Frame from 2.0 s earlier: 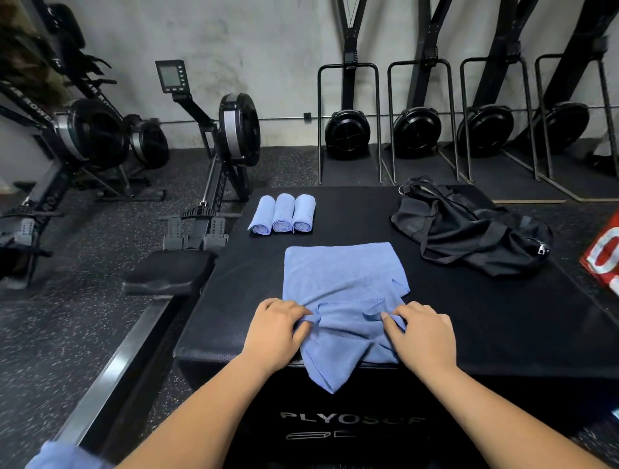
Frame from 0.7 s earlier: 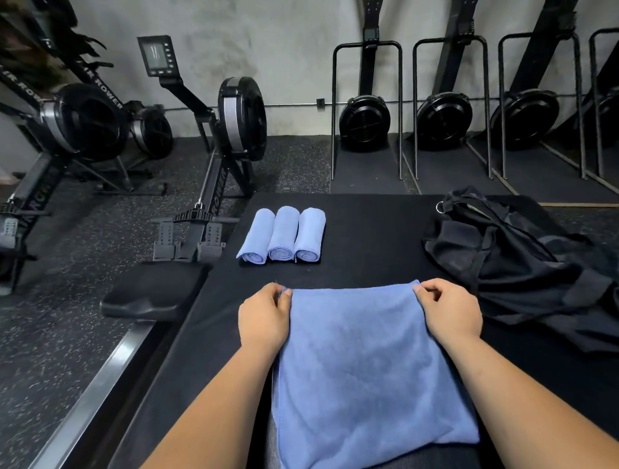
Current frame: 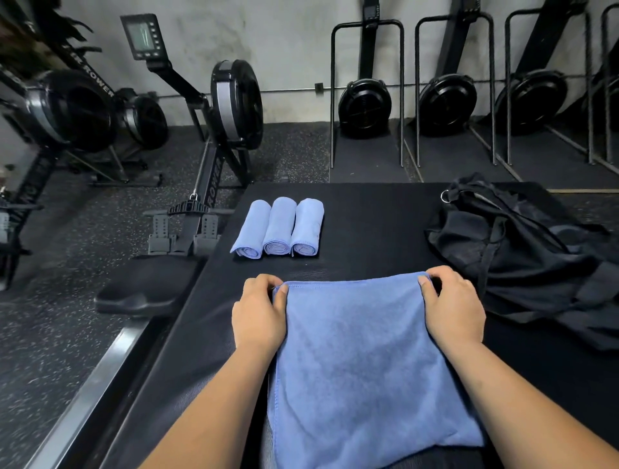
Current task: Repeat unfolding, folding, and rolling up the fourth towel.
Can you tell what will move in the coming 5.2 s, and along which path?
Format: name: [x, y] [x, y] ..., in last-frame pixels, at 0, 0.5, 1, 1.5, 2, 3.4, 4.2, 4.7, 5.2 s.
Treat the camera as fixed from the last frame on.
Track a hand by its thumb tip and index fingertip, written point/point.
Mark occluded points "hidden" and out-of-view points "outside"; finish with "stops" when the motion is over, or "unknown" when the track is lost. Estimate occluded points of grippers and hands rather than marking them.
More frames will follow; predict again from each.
light blue towel: [366, 366] [367, 371] [381, 386] [421, 338] outside [371, 384] [377, 413] [376, 417] [371, 421]
left hand: [282, 285]/[280, 289] [276, 287]/[273, 291] [241, 251]/[237, 258] [139, 162]/[136, 173] outside/[72, 193] [288, 367]/[285, 350] [254, 446]/[267, 426] outside/[263, 436] outside/[251, 445]
right hand: [426, 277]/[427, 279] [443, 284]/[444, 279] [525, 247]/[533, 243] outside unknown

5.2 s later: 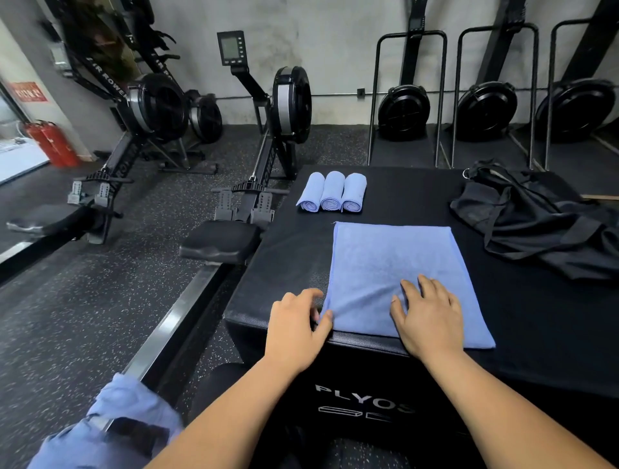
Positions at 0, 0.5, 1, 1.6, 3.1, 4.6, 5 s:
left hand: [328, 311]/[322, 296] [371, 302]/[363, 275] [387, 321]/[378, 285] [369, 347]/[375, 308] [331, 308]/[330, 309] [336, 229]/[333, 228] [331, 244]/[337, 240]
right hand: [399, 298]/[408, 287] [377, 313]/[384, 282] [421, 314]/[434, 287] [438, 355]/[436, 320] [487, 319]/[489, 315] [463, 237]/[463, 236] [460, 254]/[452, 249]

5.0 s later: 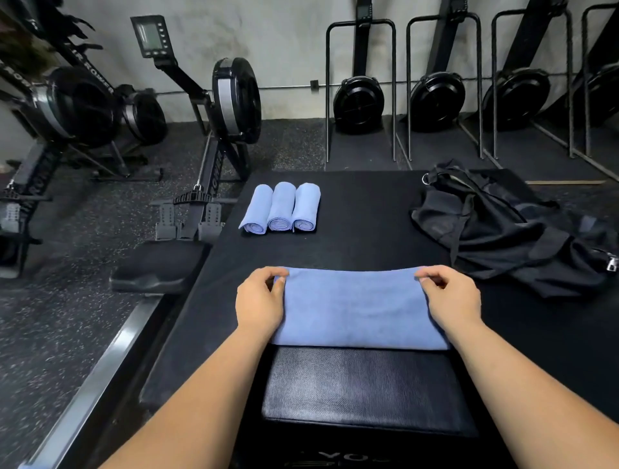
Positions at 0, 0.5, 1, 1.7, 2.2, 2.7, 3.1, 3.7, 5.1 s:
light blue towel: [356, 308] [352, 308] [356, 341] [377, 329] [363, 322] [361, 328] [365, 332] [364, 333] [363, 328]
left hand: [279, 280]/[286, 275] [337, 294]/[322, 269] [339, 331]/[324, 290] [325, 334]/[318, 308] [329, 339]/[330, 308] [343, 361]/[339, 318] [346, 377]/[345, 337] [354, 405]/[340, 372] [323, 355]/[312, 361]
right hand: [426, 281]/[418, 276] [370, 297]/[372, 277] [376, 335]/[385, 299] [356, 319]/[364, 299] [346, 314]/[354, 291] [384, 375]/[380, 328] [387, 401]/[386, 363] [389, 387]/[396, 380] [405, 363]/[423, 374]

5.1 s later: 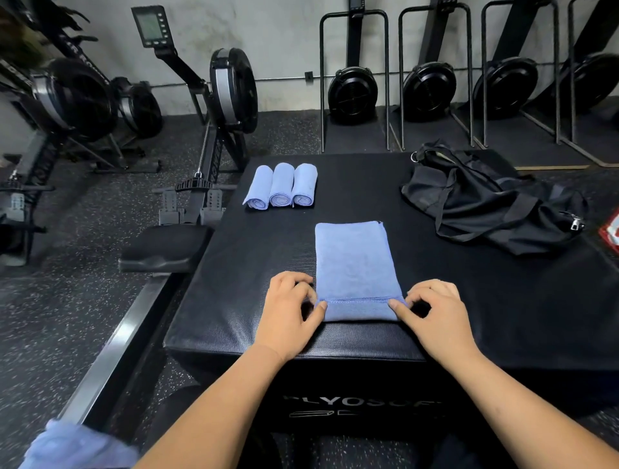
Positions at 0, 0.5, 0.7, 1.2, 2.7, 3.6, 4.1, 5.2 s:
light blue towel: [357, 276] [356, 275] [357, 275] [357, 269] [355, 278] [356, 279] [360, 295] [361, 288]
left hand: [323, 301]/[314, 305] [324, 302]/[322, 303] [328, 314]/[324, 302] [319, 304]/[319, 300] [319, 298]/[314, 307] [323, 305]/[318, 285] [322, 296]/[311, 312] [323, 281]/[314, 284]
right hand: [393, 306]/[408, 312] [396, 304]/[398, 305] [395, 327]/[394, 306] [398, 302]/[398, 297] [396, 301]/[399, 297] [394, 309]/[396, 284] [397, 303]/[402, 309] [392, 288]/[403, 299]

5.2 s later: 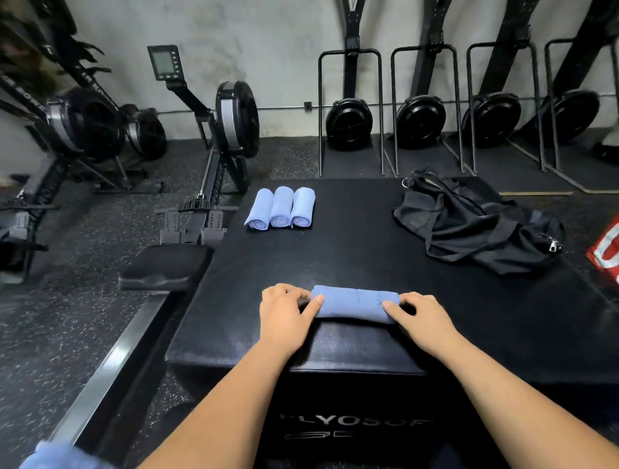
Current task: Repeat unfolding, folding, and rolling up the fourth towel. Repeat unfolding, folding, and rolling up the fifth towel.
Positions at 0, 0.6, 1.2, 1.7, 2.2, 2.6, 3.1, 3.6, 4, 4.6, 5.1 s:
light blue towel: [355, 304] [345, 294] [339, 266] [332, 227] [323, 205] stops
left hand: [320, 297]/[311, 300] [343, 313]/[337, 283] [328, 285]/[326, 267] [309, 251]/[300, 237] [308, 253]/[295, 237] [300, 255]/[285, 245] [231, 263]/[213, 247] [102, 353]/[76, 333] [36, 458]/[9, 442] outside outside
right hand: [385, 304]/[395, 315] [361, 305]/[363, 304] [335, 291]/[350, 262] [328, 243]/[342, 223] [323, 221]/[332, 203] [314, 230]/[326, 208] [242, 250]/[252, 221] [109, 334]/[118, 296] [29, 431]/[42, 389] outside/[34, 466] outside

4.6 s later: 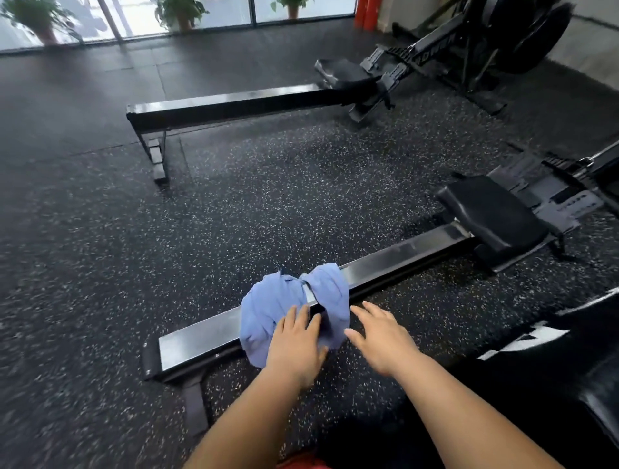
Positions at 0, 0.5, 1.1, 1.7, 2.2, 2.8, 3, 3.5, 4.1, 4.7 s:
light blue towel: [331, 295] [331, 295] [329, 294] [384, 266] [600, 317] outside outside outside outside outside
left hand: [326, 342]/[318, 308] [307, 322]/[300, 295] [306, 314]/[298, 288] [369, 256]/[366, 252] [592, 210]/[573, 203] unknown
right hand: [347, 328]/[353, 303] [317, 312]/[318, 293] [339, 279]/[337, 276] [410, 245]/[404, 232] outside unknown

